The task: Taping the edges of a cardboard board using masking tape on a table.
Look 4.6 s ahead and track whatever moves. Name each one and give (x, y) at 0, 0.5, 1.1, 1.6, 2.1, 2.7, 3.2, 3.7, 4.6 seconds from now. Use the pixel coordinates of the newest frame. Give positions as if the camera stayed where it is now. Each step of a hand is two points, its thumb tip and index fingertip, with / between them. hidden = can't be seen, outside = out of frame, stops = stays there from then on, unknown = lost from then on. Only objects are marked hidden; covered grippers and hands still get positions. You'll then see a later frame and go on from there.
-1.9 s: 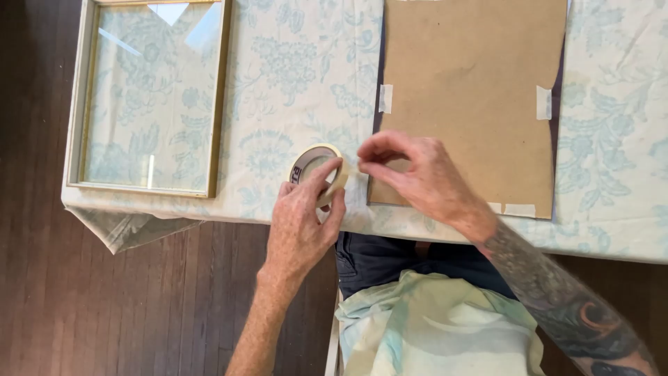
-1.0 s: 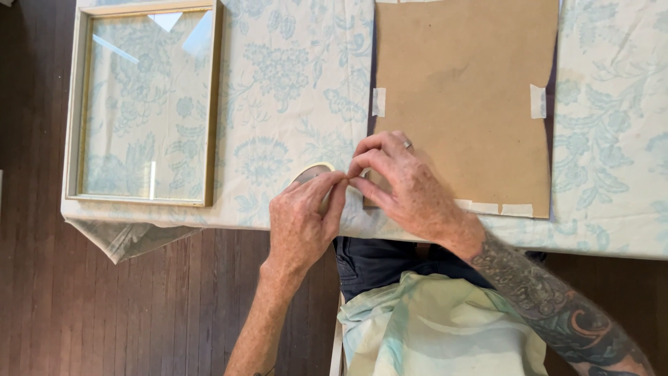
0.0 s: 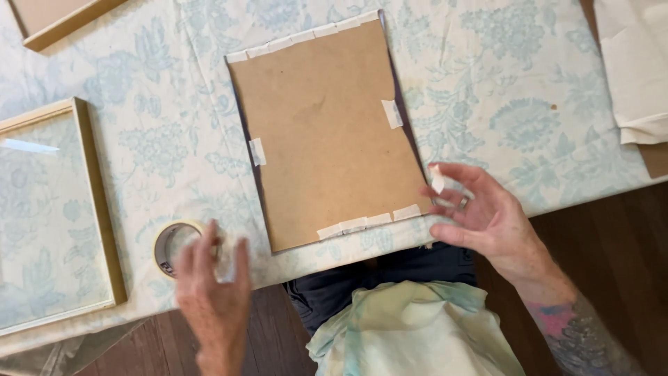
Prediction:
brown cardboard board with dark covering: (326, 133) (328, 131) (312, 112) (304, 127) (335, 150) (314, 148) (304, 133) (317, 139) (310, 143)
strip of masking tape: (437, 180) (454, 154) (546, 63) hidden hidden hidden hidden hidden hidden
left hand: (242, 241)/(215, 222) (289, 249)/(250, 219) (193, 207)/(172, 196) (33, 172)/outside unknown
right hand: (436, 230)/(438, 172) (442, 213)/(460, 144) (463, 155)/(574, 51) unknown

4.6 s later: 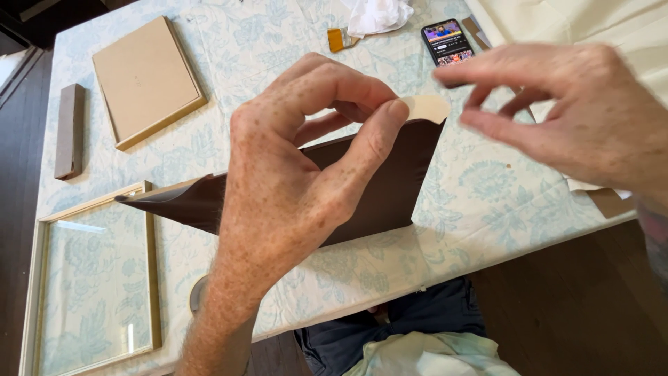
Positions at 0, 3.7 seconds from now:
strip of masking tape: (423, 108) (407, 108)

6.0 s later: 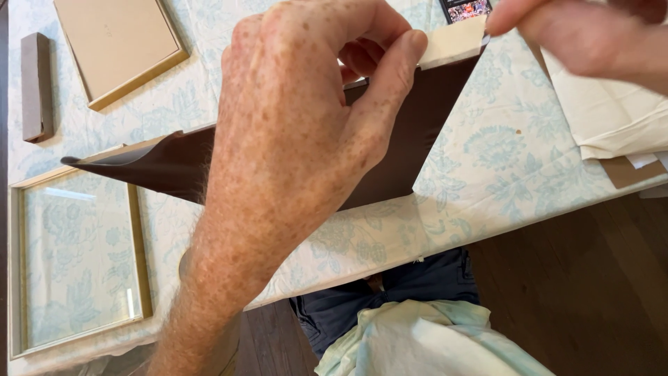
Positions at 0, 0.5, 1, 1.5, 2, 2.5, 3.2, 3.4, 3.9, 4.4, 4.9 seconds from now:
brown cardboard board with dark covering: (305, 149) (305, 150) (309, 152) (318, 160) (314, 142) (325, 146) (319, 150) stops
strip of masking tape: (452, 42) (434, 51) (450, 52) (469, 67) (417, 189) (406, 206) (406, 204) (402, 203) (398, 204) stops
left hand: (415, 38)/(407, 65) (409, 37)/(404, 68) (419, 37)/(414, 70) (326, 144)/(336, 119) (359, 194)/(357, 179) (359, 212)/(368, 200) (402, 210)/(398, 208) (393, 211)/(396, 210) (393, 210)/(392, 218) (395, 213)/(390, 221) (395, 208)/(389, 213)

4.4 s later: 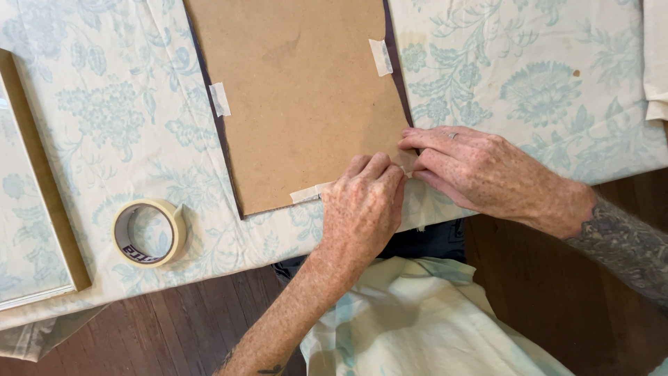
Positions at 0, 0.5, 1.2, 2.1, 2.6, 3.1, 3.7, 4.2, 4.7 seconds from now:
left hand: (399, 177)/(392, 188) (399, 169)/(390, 174) (392, 162)/(397, 156) (398, 174)/(382, 159) (402, 148)/(383, 151) (388, 144)/(386, 146) (385, 165)/(393, 154) (390, 177)/(399, 169) (416, 145)/(408, 144)
right hand: (416, 173)/(421, 163) (415, 170)/(420, 162) (411, 167)/(416, 159) (409, 170)/(422, 146) (433, 142)/(419, 141) (437, 185)/(423, 165) (452, 168)/(431, 157) (436, 170)/(417, 162) (437, 156)/(420, 163)

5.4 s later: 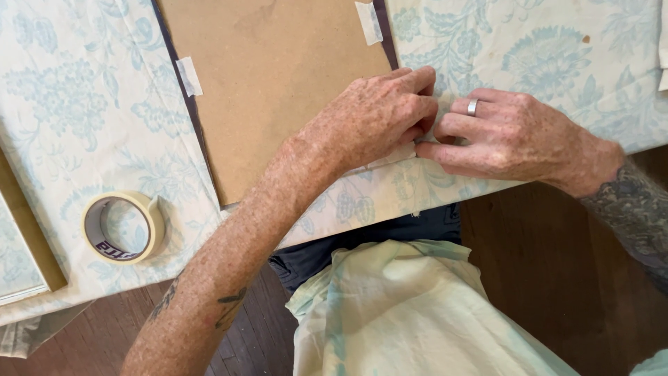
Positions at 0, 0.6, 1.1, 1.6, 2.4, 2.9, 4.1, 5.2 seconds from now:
left hand: (418, 123)/(410, 126) (422, 122)/(414, 126) (423, 123)/(418, 128) (418, 123)/(414, 128) (426, 123)/(429, 129) (417, 79)/(437, 63) (407, 62)/(420, 48) (178, 245)/(138, 216)
right hand: (435, 145)/(426, 144) (436, 135)/(428, 143) (433, 159)/(417, 152) (435, 150)/(422, 147) (420, 167)/(418, 153) (411, 154)/(410, 147) (437, 162)/(434, 157) (323, 210)/(312, 182)

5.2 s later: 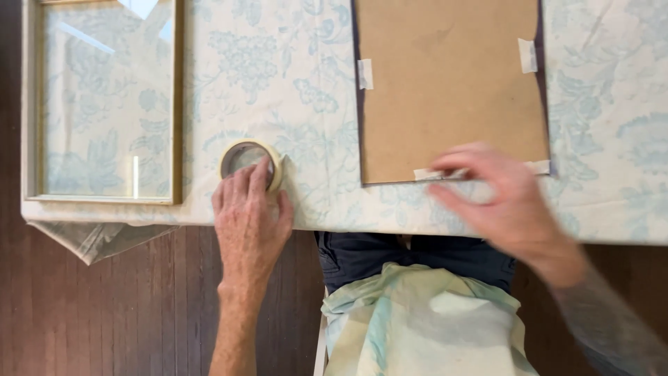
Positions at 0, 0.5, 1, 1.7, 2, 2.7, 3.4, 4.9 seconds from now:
roll of masking tape: (250, 167) (292, 179) (305, 175) (311, 179) (307, 183) (269, 168) stops
strip of masking tape: hidden hidden (353, 182) (367, 181) (351, 190) (378, 196) (403, 201) (401, 193)
left hand: (282, 194)/(265, 158) (314, 208)/(315, 181) (335, 191)/(341, 170) (349, 188)/(355, 185) (332, 191)/(343, 192) (307, 177)/(300, 145) (396, 211)/(400, 207) (365, 180)/(356, 186)
right hand: (430, 195)/(431, 168) (322, 182)/(315, 165) (365, 186)/(357, 165) (353, 186)/(352, 179) (341, 190)/(342, 187) (391, 272)/(382, 253) (416, 207)/(407, 206) (424, 195)/(413, 197)

